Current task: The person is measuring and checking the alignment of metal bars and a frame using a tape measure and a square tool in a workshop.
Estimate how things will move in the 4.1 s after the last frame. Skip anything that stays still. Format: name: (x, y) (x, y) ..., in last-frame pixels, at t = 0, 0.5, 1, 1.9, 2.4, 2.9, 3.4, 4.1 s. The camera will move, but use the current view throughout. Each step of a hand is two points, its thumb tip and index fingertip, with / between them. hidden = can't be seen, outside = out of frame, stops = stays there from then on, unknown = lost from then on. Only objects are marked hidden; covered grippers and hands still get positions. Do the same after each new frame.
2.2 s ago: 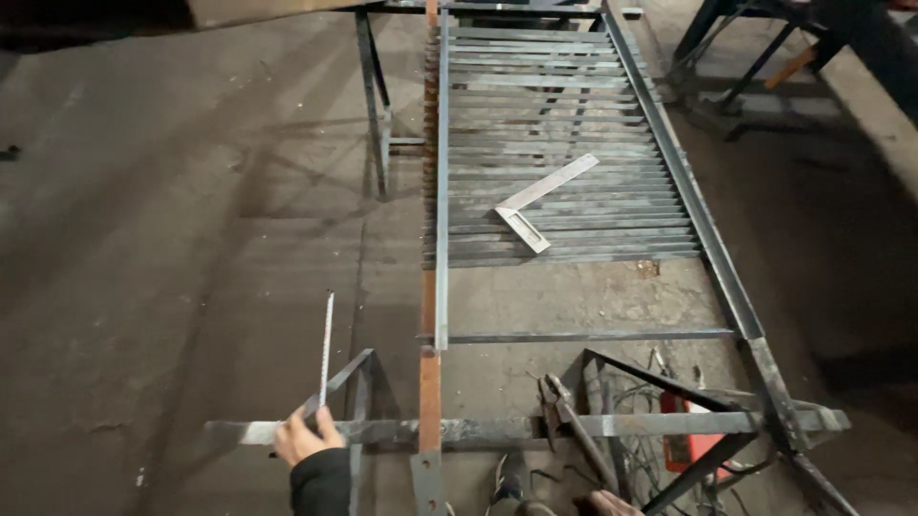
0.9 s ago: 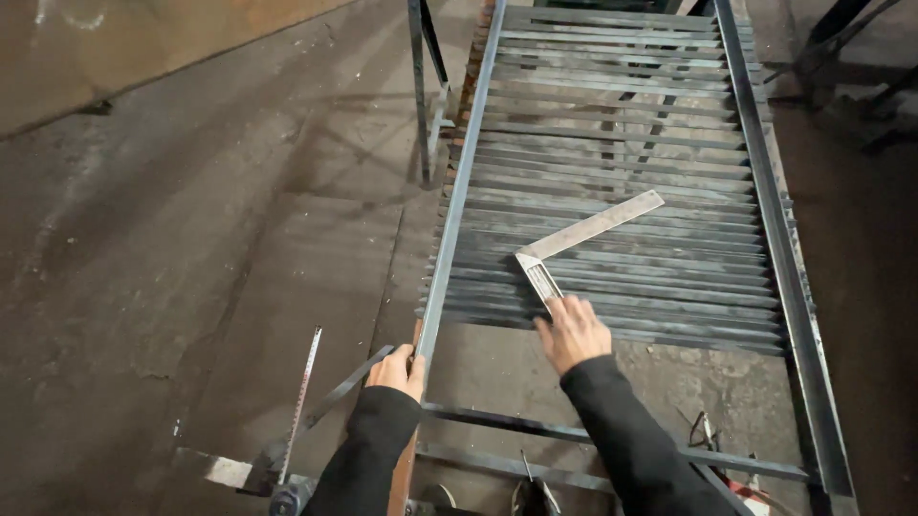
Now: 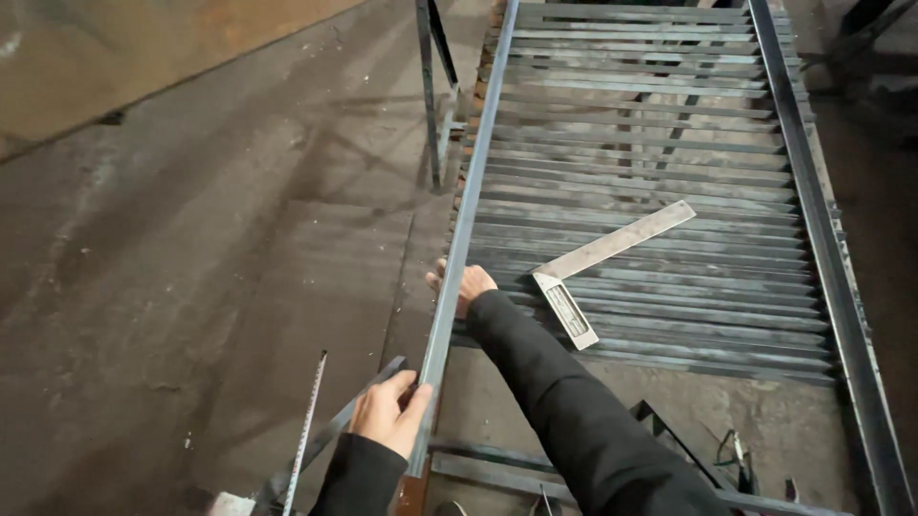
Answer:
steel try square: (585, 258) (585, 258) (585, 258) (585, 258) (587, 288) (586, 230) (598, 235) (598, 235)
thin steel bar: (638, 344) (632, 336) (625, 330) (641, 341) (641, 341) (641, 341) (639, 352) (632, 367)
long steel angle rail: (469, 215) (469, 217) (469, 224) (473, 216) (488, 213) (493, 203) (481, 212) (481, 207)
left hand: (427, 387)/(414, 379) (424, 385)/(410, 374) (422, 385)/(410, 373) (425, 389)/(412, 376) (441, 387)/(431, 376) (444, 385)/(435, 374) (423, 396)/(411, 380) (421, 396)/(405, 378)
right hand: (439, 291)/(435, 280) (428, 291)/(429, 282) (432, 321)/(429, 306) (485, 373)/(478, 347) (567, 365)/(586, 337) (594, 300)/(604, 269) (586, 376)/(593, 340) (585, 375)/(580, 357)

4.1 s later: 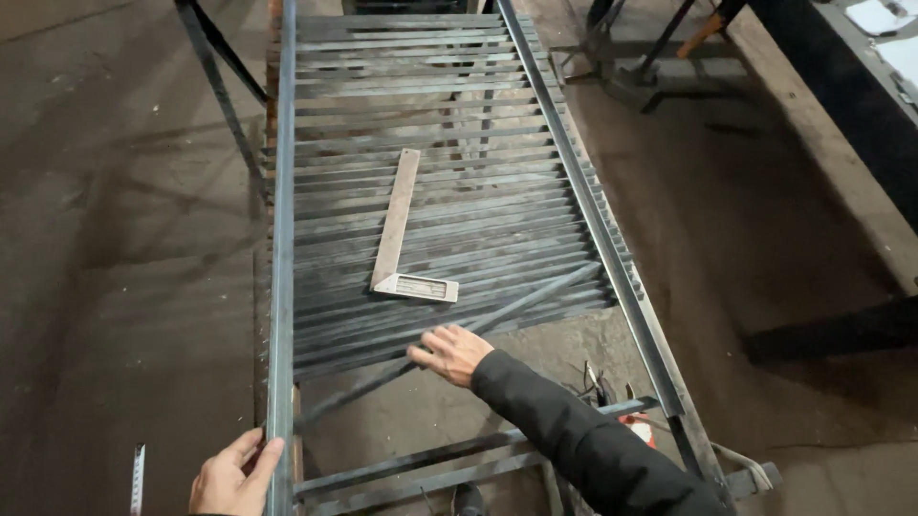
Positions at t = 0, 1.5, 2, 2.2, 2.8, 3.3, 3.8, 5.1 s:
thin steel bar: (456, 341) (525, 404) (464, 413) (496, 398) (492, 388) (464, 395) (512, 391) (495, 400)
long steel angle rail: (284, 236) (284, 228) (255, 217) (270, 246) (275, 244) (277, 230) (297, 242) (296, 252)
long steel angle rail: (588, 201) (588, 201) (588, 201) (588, 201) (588, 201) (588, 201) (588, 201) (625, 225)
left hand: (277, 442)/(258, 431) (268, 431)/(248, 417) (235, 426)/(232, 415) (243, 430)/(227, 425) (256, 435)/(248, 425) (268, 434)/(255, 421) (296, 432)/(287, 426) (284, 448)/(262, 435)
right hand: (430, 362)/(421, 347) (483, 437)/(434, 421) (453, 433)/(414, 409) (453, 430)/(422, 398) (443, 405)/(415, 385) (440, 409)/(416, 388) (451, 410)/(425, 390) (663, 341)/(691, 331)

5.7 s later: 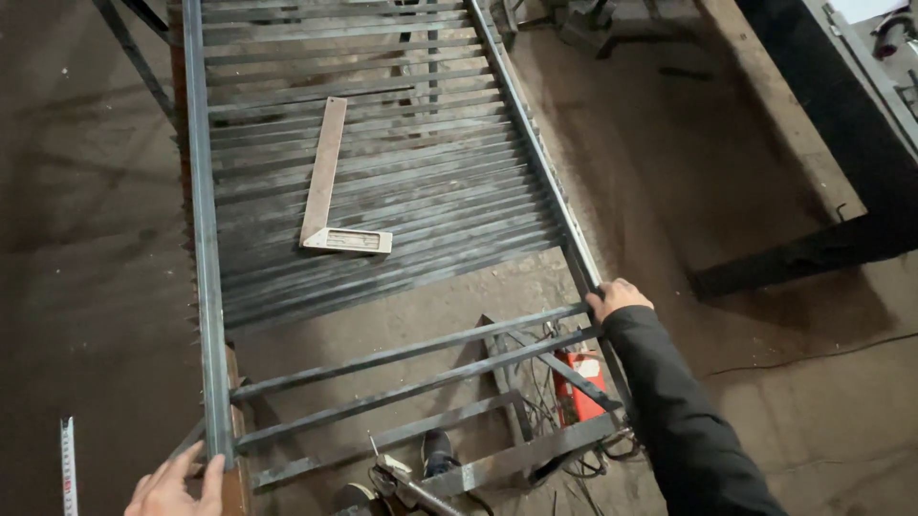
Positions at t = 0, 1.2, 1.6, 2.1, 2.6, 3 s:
long steel angle rail: (205, 222) (225, 233) stops
metal welding clamp: (406, 486) (406, 486) (406, 486) (406, 486) (429, 498) (415, 508)
left hand: (216, 464)/(195, 445) outside outside outside outside outside
right hand: (590, 295)/(602, 290) (483, 379)/(480, 350) (439, 514)/(451, 461) (462, 494)/(457, 454) (465, 491)/(456, 466) (435, 513)/(446, 474)

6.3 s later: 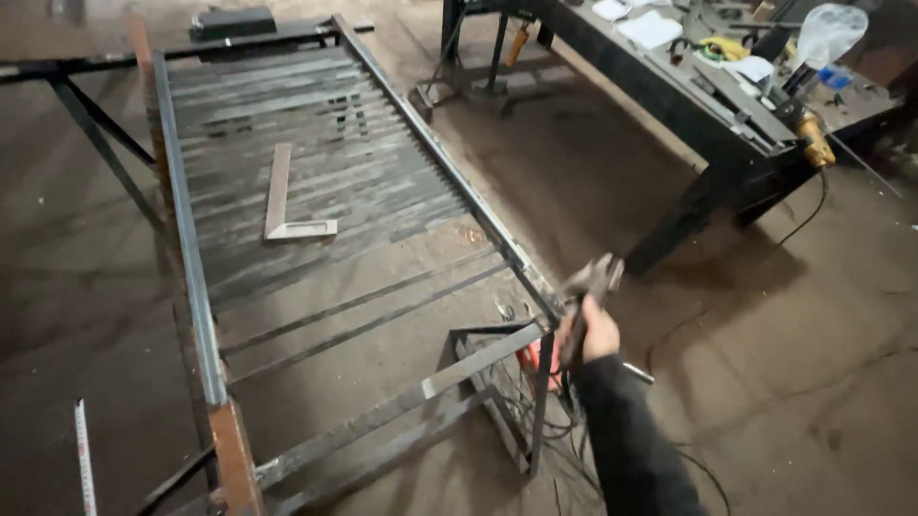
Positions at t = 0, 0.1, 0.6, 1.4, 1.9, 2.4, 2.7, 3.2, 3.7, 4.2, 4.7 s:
tape measure: (86, 466) (86, 466) (86, 466) (86, 466) outside outside outside outside outside outside outside
long steel angle rail: (185, 222) (185, 222) (185, 222) (185, 222) (185, 222) (185, 222) (185, 222) (185, 222) (178, 256) stops
metal welding clamp: (585, 298) (583, 270) (553, 296) hidden hidden hidden hidden hidden hidden hidden hidden
right hand: (588, 300)/(571, 316) (585, 265)/(573, 277) (559, 287)/(568, 286) (468, 350)/(465, 336) outside/(309, 493) outside/(307, 499) (245, 446)/(248, 426) (212, 443)/(214, 412) (205, 454)/(207, 417) (168, 441)/(185, 421) (193, 418)/(209, 414)

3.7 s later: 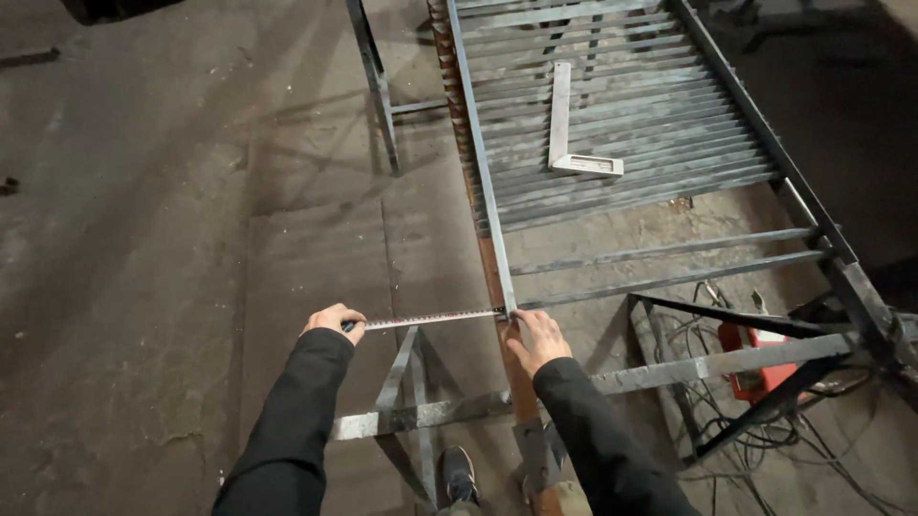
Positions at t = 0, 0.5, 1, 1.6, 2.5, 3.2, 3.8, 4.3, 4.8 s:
tape measure: (349, 325) (346, 326) (359, 325) (368, 320) (368, 329) (342, 372) (376, 337) (373, 328) (359, 325)
long steel angle rail: (480, 155) (488, 161) (486, 159) (489, 159) (485, 149) (481, 143) (491, 163) (492, 170) (494, 175)
left hand: (362, 324)/(362, 319) (360, 325)/(360, 320) (373, 325)/(372, 321) (378, 322)/(378, 320) (376, 326)/(373, 326) (344, 362)/(341, 361) (383, 333)/(379, 333) (372, 330)/(385, 323) (359, 322)/(371, 316)
right hand: (511, 342)/(517, 311) (503, 324)/(513, 311) (515, 310)/(527, 311) (520, 308)/(530, 315) (520, 313)/(528, 318) stops

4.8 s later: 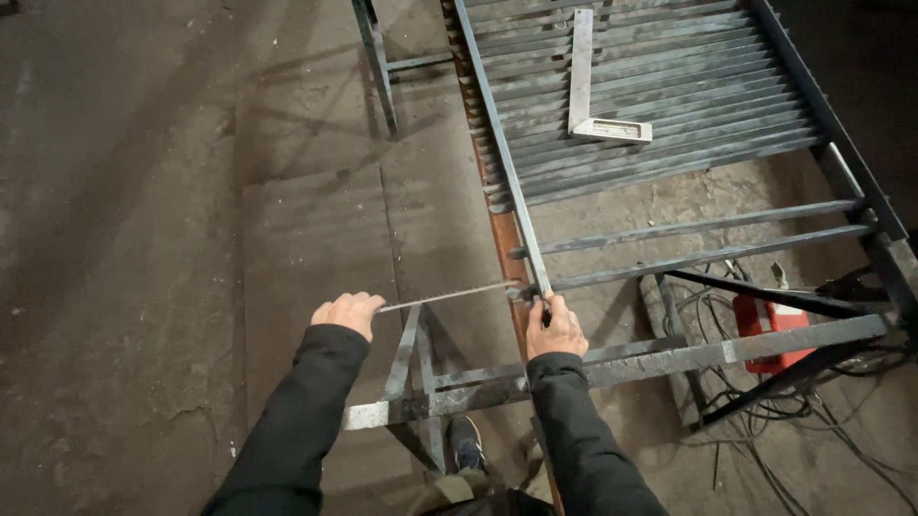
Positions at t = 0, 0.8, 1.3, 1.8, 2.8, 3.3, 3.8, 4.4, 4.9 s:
long steel angle rail: (503, 146) (507, 155) (510, 158) (512, 160) (510, 165) stops
left hand: (366, 309)/(377, 302) (384, 312)/(391, 309) stops

